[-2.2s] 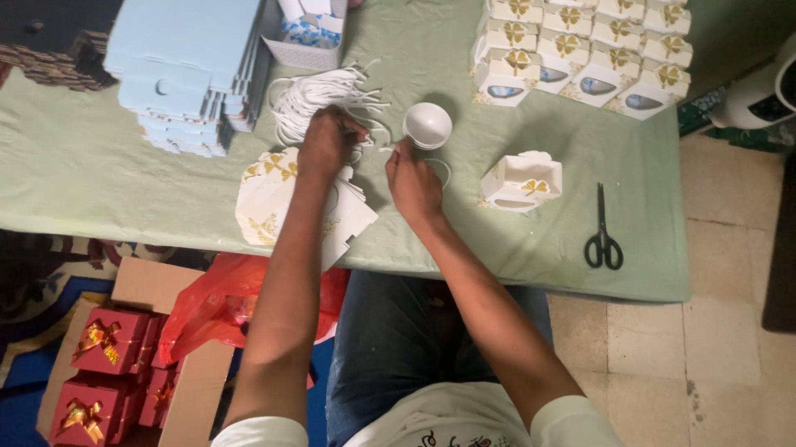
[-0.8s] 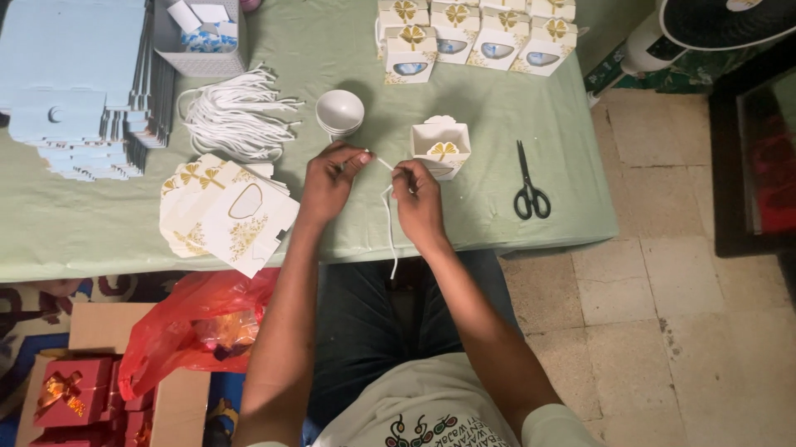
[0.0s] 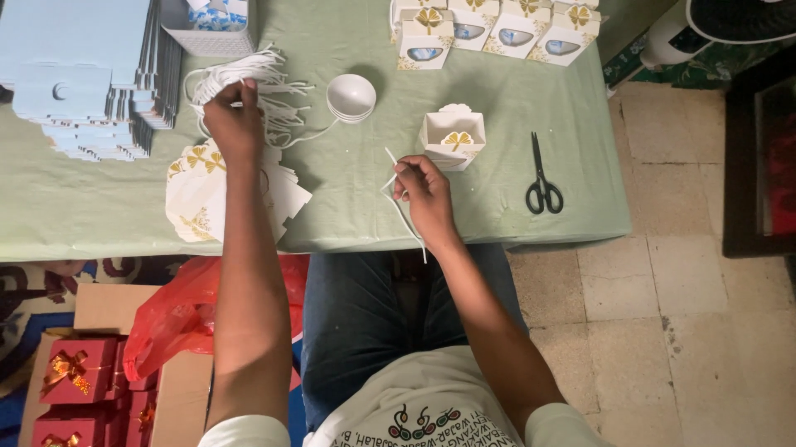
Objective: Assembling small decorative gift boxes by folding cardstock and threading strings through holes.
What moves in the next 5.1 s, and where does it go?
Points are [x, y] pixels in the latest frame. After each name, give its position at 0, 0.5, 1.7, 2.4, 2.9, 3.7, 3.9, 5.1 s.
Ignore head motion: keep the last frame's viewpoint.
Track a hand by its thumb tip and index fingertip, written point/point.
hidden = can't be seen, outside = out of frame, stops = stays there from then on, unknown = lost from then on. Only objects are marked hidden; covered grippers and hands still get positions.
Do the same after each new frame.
white and gold gift box: [453, 138] [453, 138] [435, 143] [444, 177] [446, 184] [447, 185] [447, 187] [425, 191]
white string: [396, 204] [395, 204] [383, 227] [386, 255] [389, 263] [428, 189] hidden hidden
left hand: [247, 78]/[257, 108] [268, 104]/[255, 91] [413, 153]/[413, 150] [426, 182]/[434, 178] [431, 188]/[439, 186] [429, 192]/[440, 189] [431, 193]/[440, 187] [404, 206]/[423, 204]
right hand: [400, 168]/[396, 172] [401, 168]/[395, 170] [441, 149]/[439, 149] [443, 183]/[439, 173] [444, 189]/[441, 179] [445, 185]/[443, 181] [447, 186]/[449, 182] [437, 196]/[447, 204]

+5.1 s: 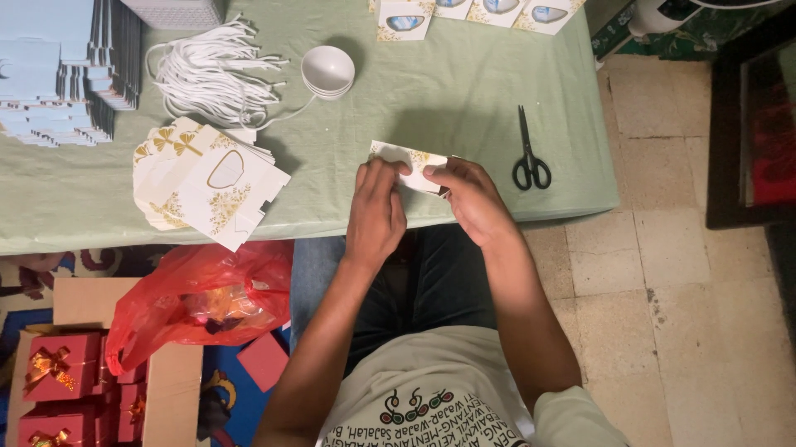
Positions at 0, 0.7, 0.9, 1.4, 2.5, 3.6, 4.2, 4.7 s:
white and gold gift box: [410, 168] [413, 159] [413, 156] [414, 145] [400, 121] [415, 141] [407, 145] [407, 145]
white string: [289, 115] [289, 115] [289, 115] [289, 115] [300, 107] [375, 156] [352, 138] [334, 156]
left hand: [388, 183]/[408, 179] [412, 180]/[412, 171] [410, 177]/[410, 172] [396, 167]/[395, 165] [289, 126]/[291, 119] [401, 150]/[393, 149] [407, 156]/[404, 154] [400, 156]/[398, 156]
right hand: [422, 171]/[433, 180] [414, 173]/[422, 182] [406, 173]/[414, 182] [410, 161]/[416, 172] [384, 135]/[385, 129] [440, 147]/[435, 162] [427, 151]/[428, 172] [419, 159]/[414, 171]

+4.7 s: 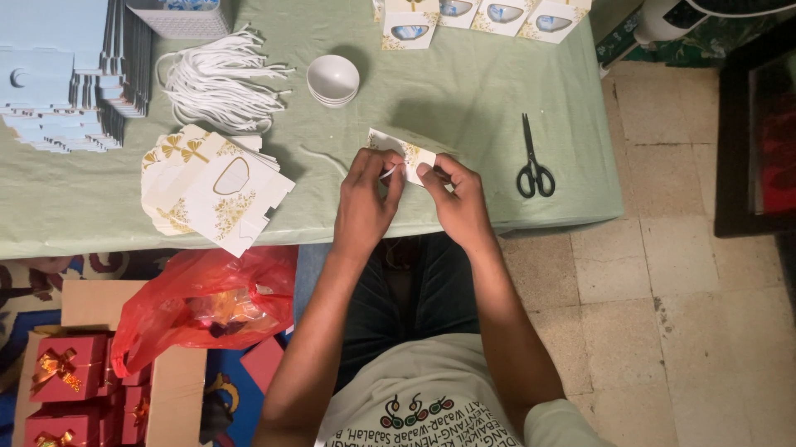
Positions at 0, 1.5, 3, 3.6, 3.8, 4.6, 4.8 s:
white string: [336, 165] [309, 223] [373, 223] [373, 225] [372, 232] [374, 217] [376, 200]
left hand: [402, 165]/[400, 165] [389, 178]/[389, 174] [390, 180]/[386, 184] [388, 185]/[383, 177] [392, 183]/[386, 177] [394, 189]/[392, 184] [401, 194]/[386, 190]
right hand: [420, 168]/[416, 179] [395, 182]/[402, 184] [393, 180]/[401, 186] [394, 182]/[395, 179] [406, 177]/[400, 174] [401, 192]/[404, 185] [394, 186]/[400, 183]

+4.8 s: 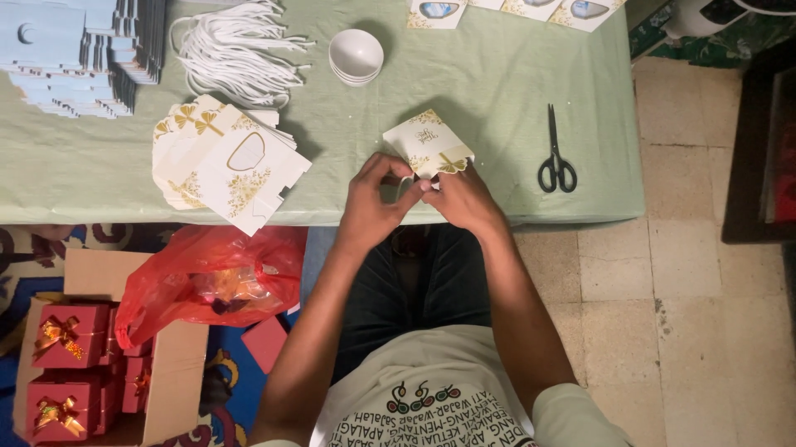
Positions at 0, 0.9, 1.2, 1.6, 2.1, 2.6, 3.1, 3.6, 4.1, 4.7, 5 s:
white and gold gift box: [429, 147] [425, 150] [422, 161] [430, 160] [425, 161] [423, 158] [429, 153] [430, 147] [435, 137] stops
white string: [402, 186] [413, 180] [436, 162] [451, 156] [438, 148] [438, 158] [438, 161] [437, 165] [430, 163] stops
left hand: [423, 182]/[408, 176] [392, 163]/[384, 173] [403, 156]/[387, 143] [419, 146]/[419, 156] [428, 167]/[423, 181] [437, 162]/[448, 192] [438, 173]/[430, 157] [432, 168]/[427, 159] [427, 175]/[427, 163] [421, 175]/[427, 163] [421, 178]/[426, 165]
right hand: [415, 173]/[421, 170] [429, 192]/[428, 188] [457, 162]/[454, 162] [464, 147]/[463, 147] [446, 152]/[444, 146] [442, 163]/[443, 158] [445, 172]/[455, 168] [443, 175]/[451, 166] [449, 177]/[443, 168] [439, 175]/[432, 166] [433, 175]/[431, 168]

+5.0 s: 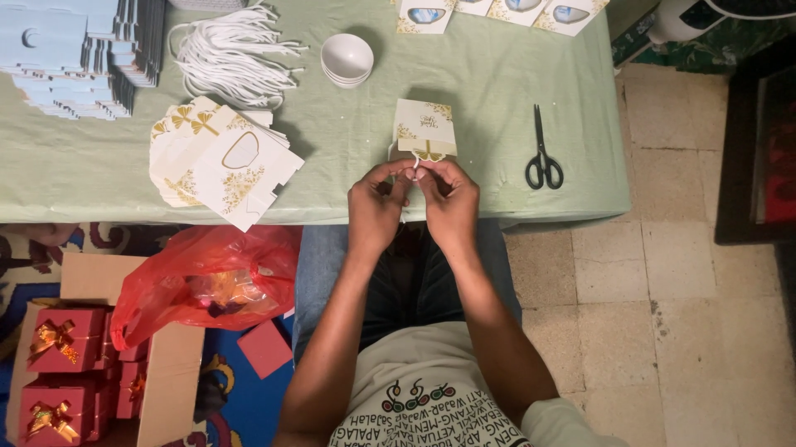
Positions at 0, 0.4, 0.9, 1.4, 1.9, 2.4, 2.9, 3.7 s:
white string: [415, 164] [406, 169] [403, 170] [401, 171] [401, 174] [398, 182] [397, 170] [405, 165]
left hand: [409, 173]/[414, 161] [402, 175]/[402, 167] [400, 178]/[400, 172] [396, 174]/[400, 171] [397, 178]/[398, 174] [395, 175]/[397, 173] [399, 183]/[400, 175] [399, 173]/[404, 170]
right hand: [421, 171]/[419, 164] [413, 173]/[406, 171] [405, 177]/[409, 174] [397, 183]/[407, 176] [398, 171]/[409, 176] [397, 169]/[401, 172] [398, 170]/[402, 172] [408, 175]/[418, 171]

